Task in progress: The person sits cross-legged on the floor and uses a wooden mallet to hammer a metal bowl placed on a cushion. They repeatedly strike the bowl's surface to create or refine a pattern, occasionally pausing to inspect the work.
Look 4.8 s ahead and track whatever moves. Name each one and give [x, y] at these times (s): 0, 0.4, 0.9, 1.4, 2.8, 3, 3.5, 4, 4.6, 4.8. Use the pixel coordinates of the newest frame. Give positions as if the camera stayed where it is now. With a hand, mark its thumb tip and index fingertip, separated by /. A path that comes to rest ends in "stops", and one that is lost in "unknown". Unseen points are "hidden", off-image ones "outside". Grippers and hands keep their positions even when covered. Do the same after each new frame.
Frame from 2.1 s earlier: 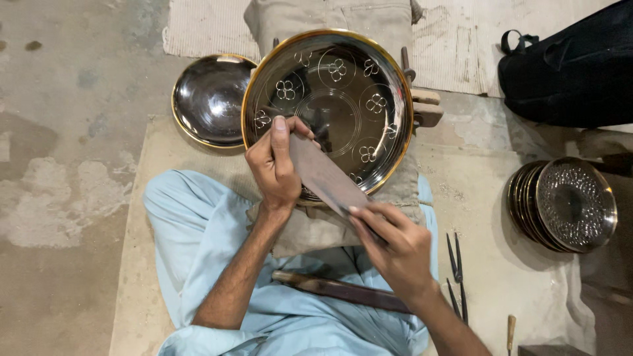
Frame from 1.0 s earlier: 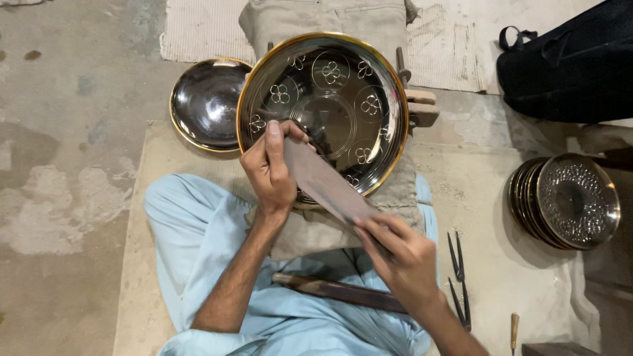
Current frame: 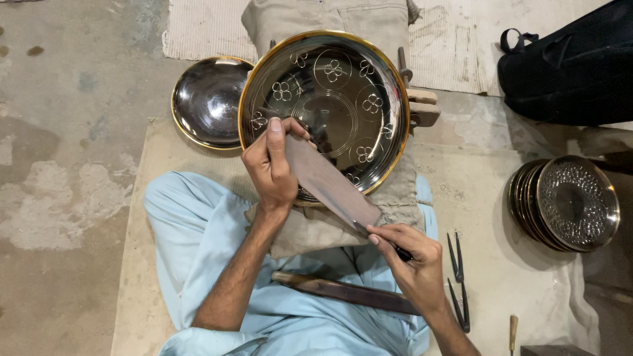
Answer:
small dark metal chisel: [390, 246] [390, 247] [386, 247] [389, 253] [386, 249] [367, 229] [369, 233] [378, 244] [390, 255] [367, 228]
right hand: [375, 239]/[370, 226] [374, 239]/[370, 225] [371, 243]/[367, 227] [372, 243]/[370, 229] [369, 237]/[369, 225] [355, 228]/[353, 212] [356, 229]/[354, 214] [361, 235]/[358, 220] [371, 239]/[372, 227] [353, 222]/[352, 210]

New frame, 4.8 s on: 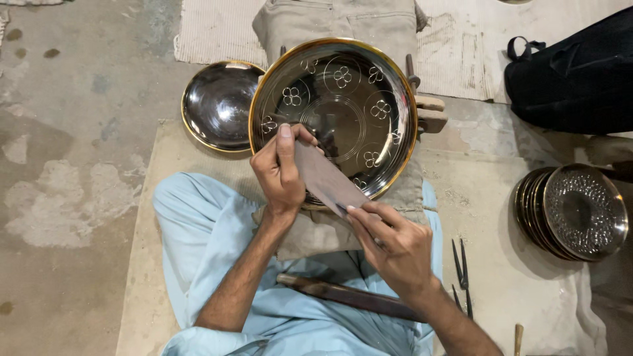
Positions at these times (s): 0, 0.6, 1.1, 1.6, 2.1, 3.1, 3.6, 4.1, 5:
flat gray-brown sharpening stone: [334, 185] [335, 187] [336, 186] [340, 188] [337, 187] [335, 187] [338, 189] [364, 190] [445, 198]
small dark metal chisel: [371, 231] [386, 252] [393, 255] [393, 258] [387, 251] [373, 235] [442, 216] [378, 211] [234, 199]
left hand: [282, 129]/[310, 138] [279, 127]/[309, 135] [280, 127]/[310, 136] [285, 128]/[310, 133] [283, 128]/[311, 137] [282, 127]/[311, 134] [282, 129]/[311, 136] [336, 148]/[355, 145] [255, 177]/[253, 164]
right hand: [357, 226]/[357, 213] [370, 240]/[367, 226] [371, 239]/[371, 227] [371, 240]/[371, 228] [368, 237]/[367, 224] [357, 226]/[355, 211] [426, 211]/[429, 203] [368, 224]/[387, 184] [451, 199]/[464, 186]

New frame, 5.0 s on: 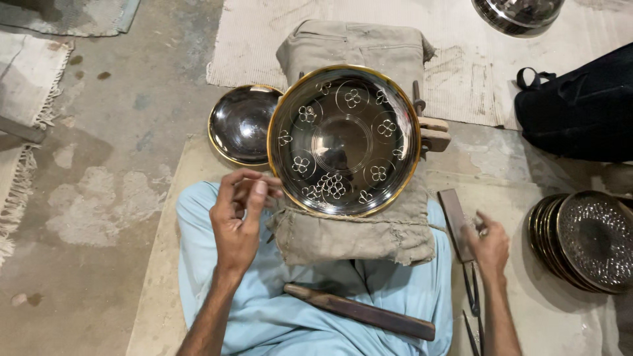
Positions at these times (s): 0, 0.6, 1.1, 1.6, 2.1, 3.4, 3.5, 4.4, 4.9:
small dark metal chisel: [242, 206] [333, 249] [285, 155] [309, 145] [316, 142] [327, 149] [328, 152] [321, 150] [308, 156]
long wooden mallet stick: [360, 311] [360, 311] [351, 304] [400, 283] [441, 198] [415, 131] [410, 144] [398, 115] [396, 126]
left hand: [262, 186]/[262, 175] [324, 216]/[339, 227] [313, 167]/[294, 145] [319, 168]/[301, 125] [324, 169]/[313, 127] [326, 173]/[324, 140] [326, 173]/[325, 139] [324, 171]/[317, 138] [323, 174]/[304, 145]
right hand: [462, 224]/[476, 211] [348, 321]/[335, 307] [356, 321]/[360, 297] [411, 309]/[406, 280] [442, 246]/[456, 210] [449, 175]/[442, 132] [444, 172]/[434, 130] [429, 153]/[408, 105] [418, 147]/[393, 102]

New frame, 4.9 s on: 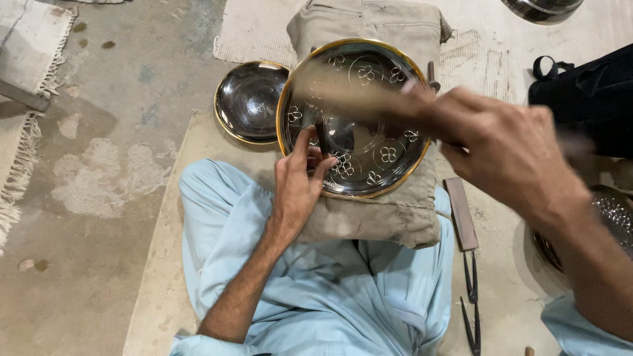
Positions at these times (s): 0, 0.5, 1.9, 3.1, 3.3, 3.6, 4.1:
small dark metal chisel: [322, 139] [321, 143] [366, 170] [341, 143] [346, 145] [356, 149] [365, 162]
long wooden mallet stick: [420, 112] [449, 125] [431, 229] [436, 111] [445, 129] [470, 124] [472, 196]
left hand: [336, 159]/[319, 128] [337, 162]/[317, 131] [352, 181]/[382, 159] [346, 168]/[338, 134] [347, 170]/[343, 135] [351, 174]/[353, 138] [351, 182]/[365, 147]
right hand: [439, 136]/[417, 87] [446, 135]/[420, 97] [429, 271]/[448, 238] [463, 150]/[455, 90] [466, 163]/[457, 116] [467, 174]/[482, 110] [454, 218]/[470, 177]

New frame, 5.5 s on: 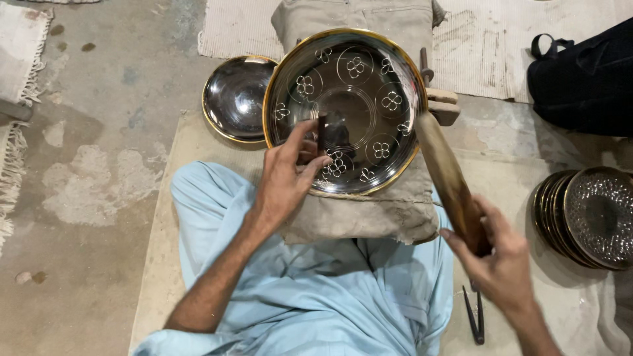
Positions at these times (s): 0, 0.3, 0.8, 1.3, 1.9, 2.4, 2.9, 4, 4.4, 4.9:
small dark metal chisel: [322, 136] [318, 135] [314, 139] [315, 140] [358, 159] [362, 165] [364, 154] [316, 136] [320, 133] [334, 132]
long wooden mallet stick: [456, 193] [437, 139] [417, 84] [430, 87] [448, 179] [439, 198] [444, 180] [419, 78] [449, 100] [440, 109]
left hand: [330, 159]/[322, 121] [330, 158]/[314, 123] [328, 158]/[311, 127] [331, 161]/[311, 129] [351, 174]/[380, 148] [349, 176]/[382, 156] [347, 173]/[370, 141] [333, 157]/[312, 127] [336, 157]/[316, 124] [338, 162]/[330, 125]
right hand: [447, 235]/[470, 198] [459, 176]/[457, 129] [435, 115]/[417, 63] [446, 124]/[430, 64] [460, 215]/[475, 173] [449, 235]/[461, 193] [454, 217]/[465, 174] [444, 108]/[421, 47] [444, 117]/[415, 89] [462, 136]/[444, 89]

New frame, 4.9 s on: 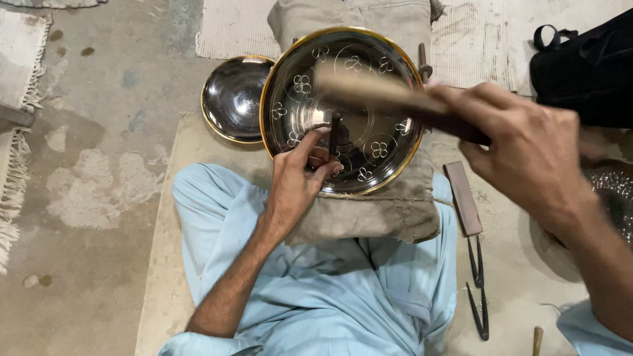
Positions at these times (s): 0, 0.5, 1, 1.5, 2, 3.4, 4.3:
small dark metal chisel: [334, 136] [342, 142] [359, 147] [363, 171] [372, 178] [368, 161] [365, 164]
long wooden mallet stick: [440, 113] [455, 142] [444, 164] [458, 225] [464, 247] [459, 248] [446, 194]
left hand: [338, 166]/[330, 129] [341, 166]/[338, 128] [346, 173]/[357, 136] [347, 184]/[376, 159] [348, 188]/[380, 168] [349, 179]/[376, 150] [345, 178]/[373, 152]
right hand: [462, 139]/[444, 93] [465, 171]/[442, 122] [461, 199]/[464, 149] [437, 246]/[466, 213] [418, 257]/[456, 236] [413, 268]/[421, 265] [458, 227]/[471, 192]

